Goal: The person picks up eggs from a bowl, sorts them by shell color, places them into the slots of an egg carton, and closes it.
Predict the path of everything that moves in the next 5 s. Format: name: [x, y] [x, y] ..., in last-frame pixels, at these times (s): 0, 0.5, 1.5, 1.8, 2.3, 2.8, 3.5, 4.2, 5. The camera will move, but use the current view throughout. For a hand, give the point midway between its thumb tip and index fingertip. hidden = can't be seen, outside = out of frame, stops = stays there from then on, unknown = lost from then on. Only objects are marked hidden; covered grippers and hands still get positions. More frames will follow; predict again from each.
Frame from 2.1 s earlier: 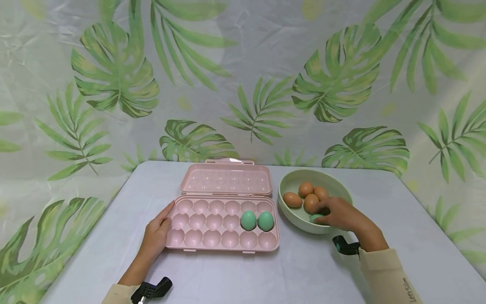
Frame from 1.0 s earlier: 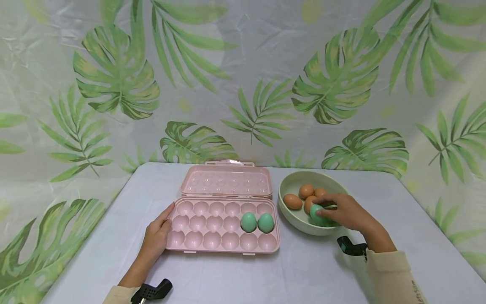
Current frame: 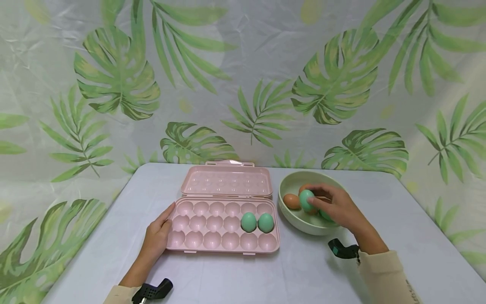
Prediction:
green egg: [308, 201] [300, 201] [267, 197] [252, 197] [237, 200] [234, 203] [232, 209] [232, 213] [232, 220]
right hand: [309, 193] [303, 195] [269, 191] [255, 192] [240, 194] [236, 197] [235, 203] [234, 207] [233, 213]

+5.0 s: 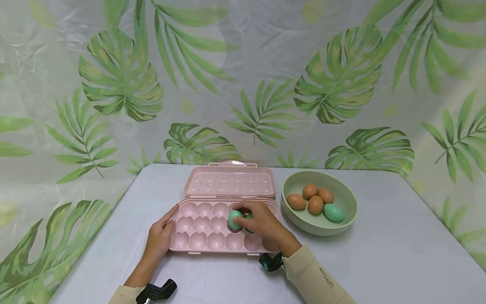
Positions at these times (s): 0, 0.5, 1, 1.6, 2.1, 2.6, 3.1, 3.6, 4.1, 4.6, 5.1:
right hand: [236, 213] [237, 216] [237, 213] [241, 206] [253, 195] [262, 191] [279, 188] [297, 189] [313, 188] [323, 189] [325, 194]

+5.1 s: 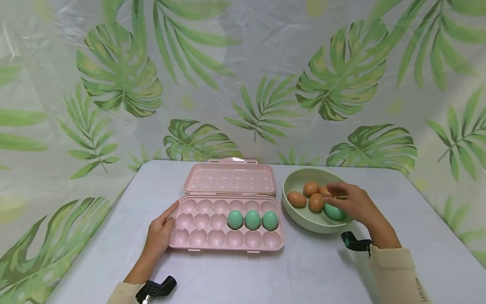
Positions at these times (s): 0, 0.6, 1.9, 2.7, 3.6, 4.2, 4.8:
green egg: [335, 211] [335, 211] [330, 218] [324, 218] [322, 217] [318, 211] [314, 204]
right hand: [327, 192] [326, 195] [320, 208] [318, 215] [318, 215] [315, 205] [312, 199]

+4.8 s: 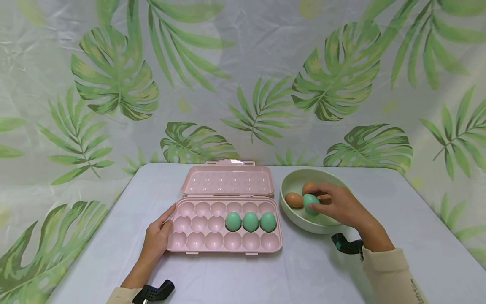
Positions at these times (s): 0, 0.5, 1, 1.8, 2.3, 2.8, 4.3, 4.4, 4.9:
green egg: [311, 204] [306, 200] [296, 198] [269, 197] [249, 190] [233, 189] [222, 202] stops
right hand: [309, 199] [305, 194] [298, 194] [270, 192] [251, 185] [234, 185] [224, 198] stops

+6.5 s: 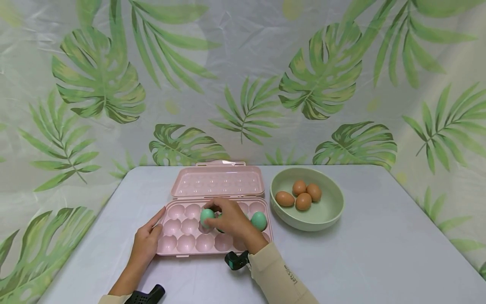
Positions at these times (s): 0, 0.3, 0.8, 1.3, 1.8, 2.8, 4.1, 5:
right hand: [209, 215] [208, 216] [208, 218] [208, 217] [210, 211] [237, 193] [282, 185] [284, 189]

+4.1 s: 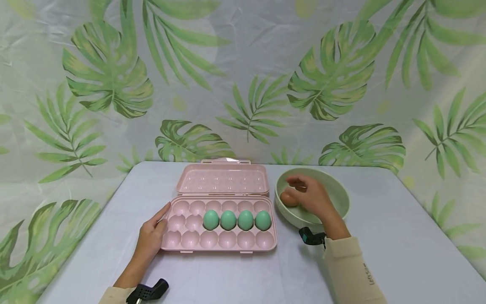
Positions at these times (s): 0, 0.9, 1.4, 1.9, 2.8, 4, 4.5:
right hand: [288, 185] [290, 189] [290, 190] [289, 191] [286, 194] [290, 202] [290, 201]

